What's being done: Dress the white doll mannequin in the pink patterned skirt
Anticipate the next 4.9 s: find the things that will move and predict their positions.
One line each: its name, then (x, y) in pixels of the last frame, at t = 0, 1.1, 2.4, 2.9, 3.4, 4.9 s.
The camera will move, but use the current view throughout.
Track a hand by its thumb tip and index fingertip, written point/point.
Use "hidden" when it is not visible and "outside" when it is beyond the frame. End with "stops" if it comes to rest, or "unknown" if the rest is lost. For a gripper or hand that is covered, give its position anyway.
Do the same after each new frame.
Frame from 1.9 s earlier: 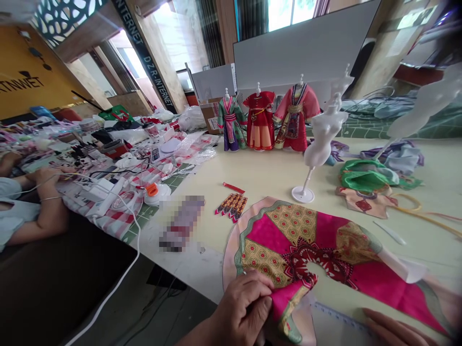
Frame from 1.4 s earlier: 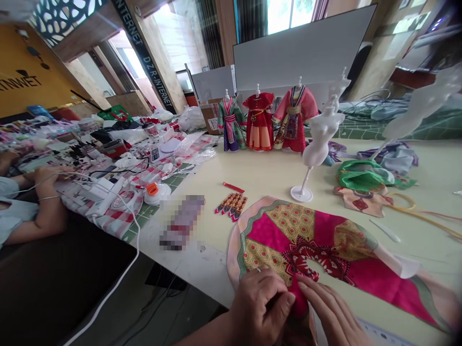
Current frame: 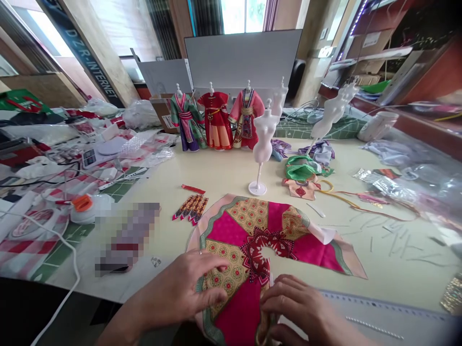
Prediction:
left hand: (224, 298)/(230, 266) (232, 226)/(238, 232) (230, 195)/(234, 194) (247, 254)/(251, 234) (240, 273)/(246, 239) (271, 321)/(291, 289)
right hand: (271, 315)/(261, 316) (325, 271)/(311, 266) (296, 194)/(292, 192) (294, 244)/(289, 246) (301, 248)/(295, 250) (332, 302)/(326, 309)

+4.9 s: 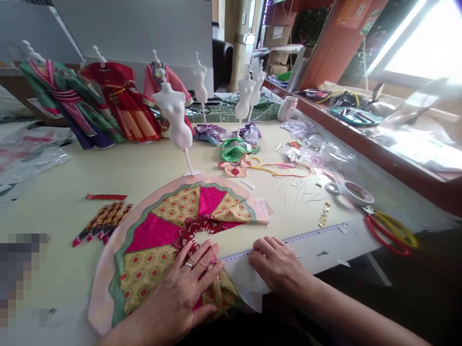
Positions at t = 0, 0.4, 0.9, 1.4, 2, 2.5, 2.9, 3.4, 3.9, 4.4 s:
pink patterned skirt: (193, 238) (198, 246) (196, 237) (195, 239) (203, 226) (205, 231) (202, 231) stops
left hand: (211, 300)/(225, 263) (207, 219)/(214, 205) (205, 214)/(204, 195) (202, 215)/(199, 200) (202, 239)/(203, 244) (201, 238)/(209, 228) (192, 262)/(202, 243) (194, 270)/(202, 246) (193, 271)/(200, 244) (189, 261)/(188, 228)
right hand: (258, 257)/(256, 264) (263, 220)/(262, 217) (260, 194)/(261, 197) (235, 232)/(231, 235) (241, 250)/(240, 256) (251, 252)/(247, 257) (252, 252)/(247, 248) (270, 253)/(260, 241) (274, 257)/(271, 258) (254, 243)/(248, 233)

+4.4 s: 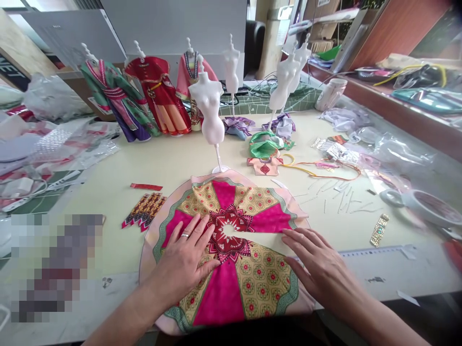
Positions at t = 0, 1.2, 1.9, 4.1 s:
left hand: (217, 259)/(217, 226) (220, 264)/(217, 229) (219, 211)/(217, 195) (212, 211)/(215, 204)
right hand: (289, 254)/(280, 240) (282, 279)/(265, 261) (278, 239)/(271, 229) (429, 210)/(425, 209)

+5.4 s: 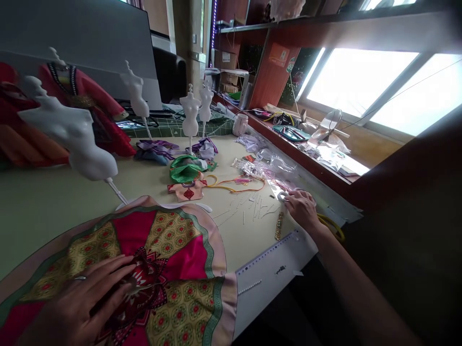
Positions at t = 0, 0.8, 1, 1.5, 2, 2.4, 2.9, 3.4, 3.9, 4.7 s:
small white tape roll: (284, 197) (165, 335) outside outside outside outside outside outside outside outside
right hand: (287, 200)/(284, 200) (203, 334)/(182, 341) outside outside outside outside outside outside outside outside

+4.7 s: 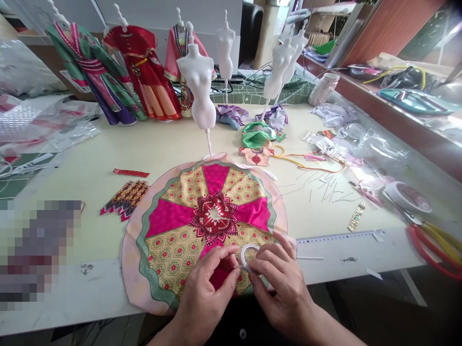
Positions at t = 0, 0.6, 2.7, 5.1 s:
small white tape roll: (250, 257) (253, 254) (292, 259) hidden
left hand: (235, 266)/(239, 251) (238, 267)/(242, 268) (253, 277)/(253, 281) unknown
right hand: (256, 272)/(249, 274) (256, 270)/(247, 270) (272, 281)/(271, 283) (379, 192)/(376, 194)

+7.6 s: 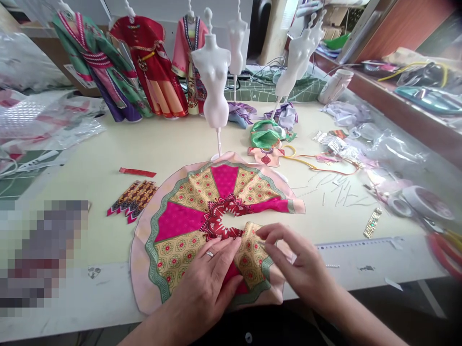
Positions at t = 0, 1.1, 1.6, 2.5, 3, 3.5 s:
left hand: (237, 274)/(243, 240) (201, 249)/(205, 248) (202, 238)/(212, 267) (246, 281)/(240, 262) (245, 276)/(233, 244) (250, 278)/(236, 244)
right hand: (271, 243)/(269, 248) (301, 272)/(298, 274) (274, 276)/(272, 283) (266, 299)/(251, 294) (271, 285)/(262, 286) (256, 287)/(260, 297)

